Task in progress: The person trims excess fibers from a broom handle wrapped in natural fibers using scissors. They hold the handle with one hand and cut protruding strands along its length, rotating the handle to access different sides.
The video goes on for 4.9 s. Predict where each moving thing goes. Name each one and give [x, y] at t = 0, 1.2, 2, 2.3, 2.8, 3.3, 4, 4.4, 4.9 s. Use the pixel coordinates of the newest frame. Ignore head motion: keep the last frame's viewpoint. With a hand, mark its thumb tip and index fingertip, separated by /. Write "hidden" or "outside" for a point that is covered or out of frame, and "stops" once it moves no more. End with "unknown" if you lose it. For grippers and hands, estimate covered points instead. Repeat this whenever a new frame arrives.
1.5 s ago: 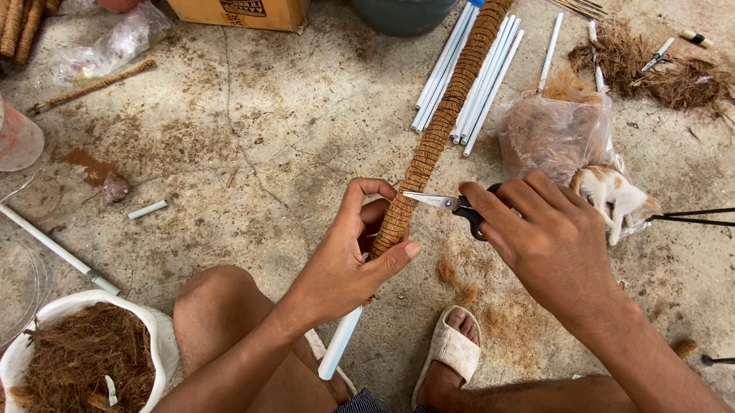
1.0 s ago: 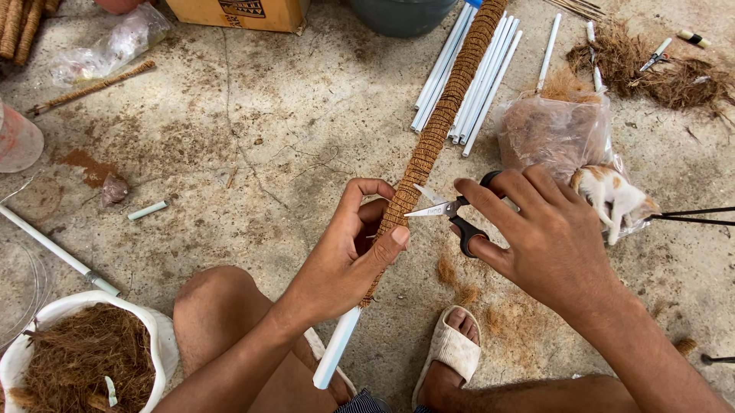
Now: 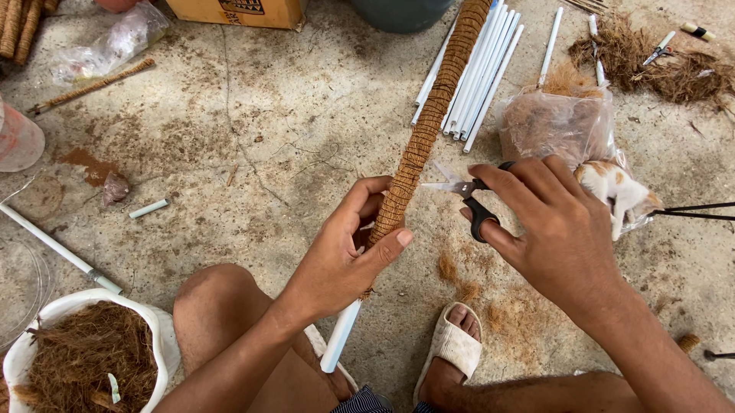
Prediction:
fiber-wrapped white pole: [410, 170] [429, 160] [426, 162] [426, 162] [419, 165] [389, 173] stops
black-handled scissors: [465, 188] [454, 202] [448, 209] [442, 214] [460, 198] [440, 223] [432, 234] [433, 232] [437, 224]
left hand: [408, 233]/[397, 188] [405, 236]/[396, 183] [406, 240]/[400, 170] [407, 242]/[401, 174] [399, 226]/[400, 180] [383, 204]/[407, 184] [385, 213]/[413, 190] [383, 210]/[411, 188] [380, 209]/[410, 191]
right hand: [476, 222]/[486, 179] [470, 235]/[471, 190] [467, 242]/[469, 192] [464, 244]/[462, 201] [476, 231]/[478, 188] [458, 244]/[452, 203] [453, 253]/[442, 212] [452, 249]/[444, 214] [455, 244]/[449, 208]

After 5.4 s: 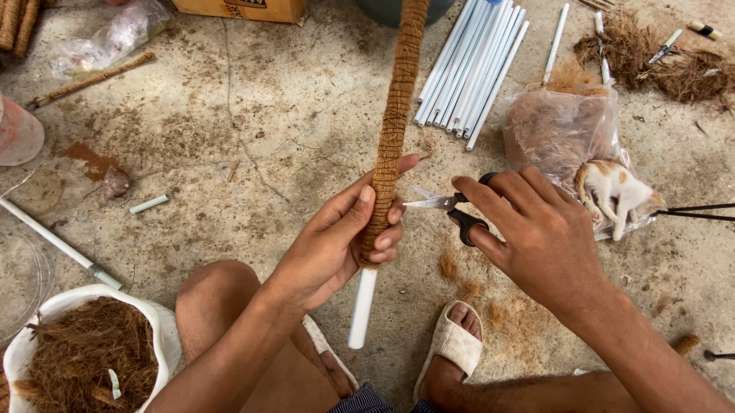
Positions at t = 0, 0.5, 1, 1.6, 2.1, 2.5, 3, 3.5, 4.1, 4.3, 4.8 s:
fiber-wrapped white pole: [388, 161] [423, 159] [417, 160] [411, 165] [421, 158] [433, 151] [434, 152] [428, 153] [421, 154] stops
black-handled scissors: [450, 203] [455, 198] [458, 200] [453, 202] [456, 197] [467, 190] [462, 193] [468, 189] [481, 179] [468, 185] [475, 185]
left hand: [371, 191]/[405, 167] [389, 200]/[410, 232] [384, 198]/[409, 229] [370, 198]/[412, 199] [385, 211]/[411, 215] [396, 214]/[416, 217] [399, 223]/[412, 199] [398, 217]/[412, 203] [393, 208]/[408, 182] stops
right hand: [464, 228]/[465, 188] [468, 219]/[473, 180] [473, 219]/[473, 190] [469, 217]/[468, 189] [473, 222]/[479, 184] [484, 210]/[488, 180] [482, 209]/[481, 180] [487, 218]/[490, 175] [493, 216]/[509, 171] [490, 207]/[495, 176] [493, 197]/[497, 173]

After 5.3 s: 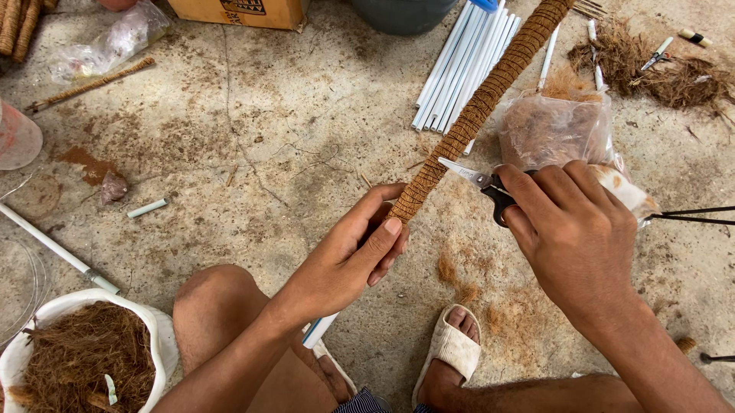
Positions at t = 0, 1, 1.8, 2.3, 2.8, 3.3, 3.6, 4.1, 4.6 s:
fiber-wrapped white pole: [438, 164] [451, 170] [428, 176] [426, 183] [415, 191] [417, 192] stops
black-handled scissors: [486, 181] [511, 162] [484, 181] [503, 169] [478, 186] [476, 189] [470, 191] [475, 192] [481, 185]
left hand: [395, 222]/[412, 194] [396, 225]/[420, 203] [400, 225]/[414, 203] [389, 220]/[418, 207] [399, 221]/[431, 212] [399, 221]/[432, 219] [399, 222]/[432, 219] [396, 222]/[430, 202] [394, 224]/[409, 193]
right hand: [498, 207]/[507, 176] [512, 199]/[531, 163] [502, 214]/[516, 179] [509, 205]/[521, 170] [490, 218]/[498, 177] [491, 210]/[493, 178] [489, 211]/[490, 179] [489, 212]/[492, 184] [497, 205]/[503, 176]

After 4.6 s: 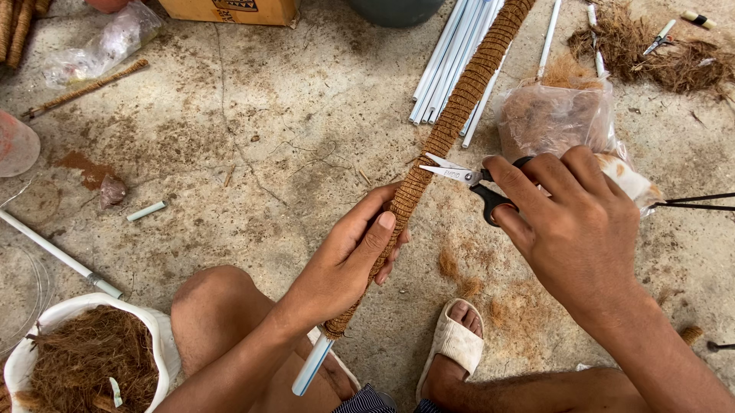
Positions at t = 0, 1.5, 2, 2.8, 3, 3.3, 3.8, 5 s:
fiber-wrapped white pole: [415, 185] [405, 188] [415, 186] [406, 196] [407, 196] [400, 195] [405, 196] [411, 197]
black-handled scissors: [475, 178] [499, 163] [473, 177] [476, 178] [470, 181] [470, 183] [471, 181] [480, 181]
left hand: [387, 220]/[403, 188] [385, 212]/[411, 193] [387, 216]/[415, 199] [390, 211]/[426, 202] [391, 212]/[428, 202] [387, 208]/[423, 197] [390, 212]/[424, 201] [394, 217]/[427, 205]
right hand: [493, 198]/[497, 168] [507, 199]/[528, 156] [492, 211]/[499, 170] [492, 203]/[502, 165] [487, 212]/[496, 172] [489, 216]/[497, 179] [495, 198]/[499, 172] [501, 196]/[505, 169]

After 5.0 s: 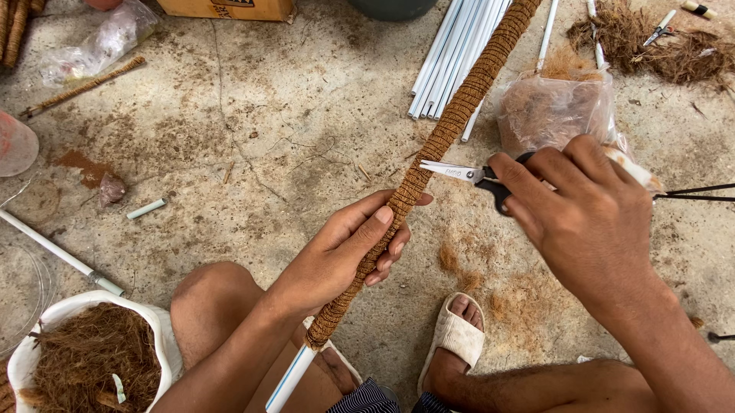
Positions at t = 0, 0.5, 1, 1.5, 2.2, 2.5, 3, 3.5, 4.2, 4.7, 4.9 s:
fiber-wrapped white pole: [409, 193] [411, 193] [412, 194] [416, 193] [411, 193] [408, 194] [392, 194] [405, 194] [396, 193] [488, 147] [454, 147]
black-handled scissors: [479, 176] [476, 180] [488, 167] [482, 181] [483, 177] [483, 173] [487, 171] [447, 201] [456, 191] [511, 209] [517, 199]
left hand: [391, 213]/[425, 201] [390, 214]/[426, 205] [392, 216]/[426, 203] [394, 218]/[427, 203] [392, 218]/[423, 201] [390, 215]/[421, 202] [380, 199]/[415, 191] [390, 216]/[409, 193] [384, 205]/[411, 188] [436, 209]/[470, 202] [436, 206]/[460, 193]
right hand: [500, 191]/[503, 163] [497, 205]/[500, 167] [506, 207]/[519, 158] [503, 219]/[508, 171] [506, 205]/[508, 169] [508, 195]/[509, 162] [496, 214]/[511, 161] [470, 242]/[467, 189] [475, 231]/[478, 177] [525, 243]/[530, 194] [523, 231]/[532, 191]

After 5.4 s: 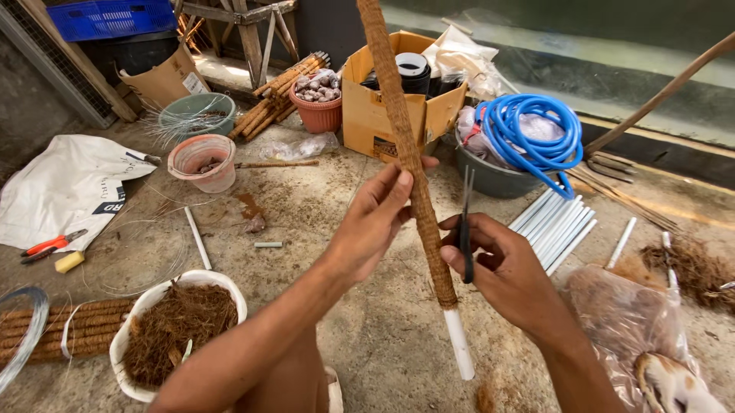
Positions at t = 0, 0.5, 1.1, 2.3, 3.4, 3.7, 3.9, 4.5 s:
fiber-wrapped white pole: [416, 184] [398, 157] [377, 136] [354, 115] [383, 126] [385, 127] [385, 129] [391, 128]
black-handled scissors: [465, 227] [438, 223] [440, 130] [432, 120] [440, 127] [445, 125] [447, 126] [456, 114]
left hand: [408, 181]/[429, 172] [397, 158]/[421, 130] [370, 168]/[401, 145] [363, 181]/[369, 151] [377, 194]/[374, 155] [379, 195]/[375, 155] [380, 195]/[374, 154] [370, 180]/[402, 162]
right hand: [444, 251]/[443, 235] [411, 251]/[416, 224] [455, 175]/[459, 120] [456, 162]/[453, 90] [469, 160]/[459, 97] [479, 141]/[467, 101] [482, 140]/[468, 104] [474, 161]/[475, 87]

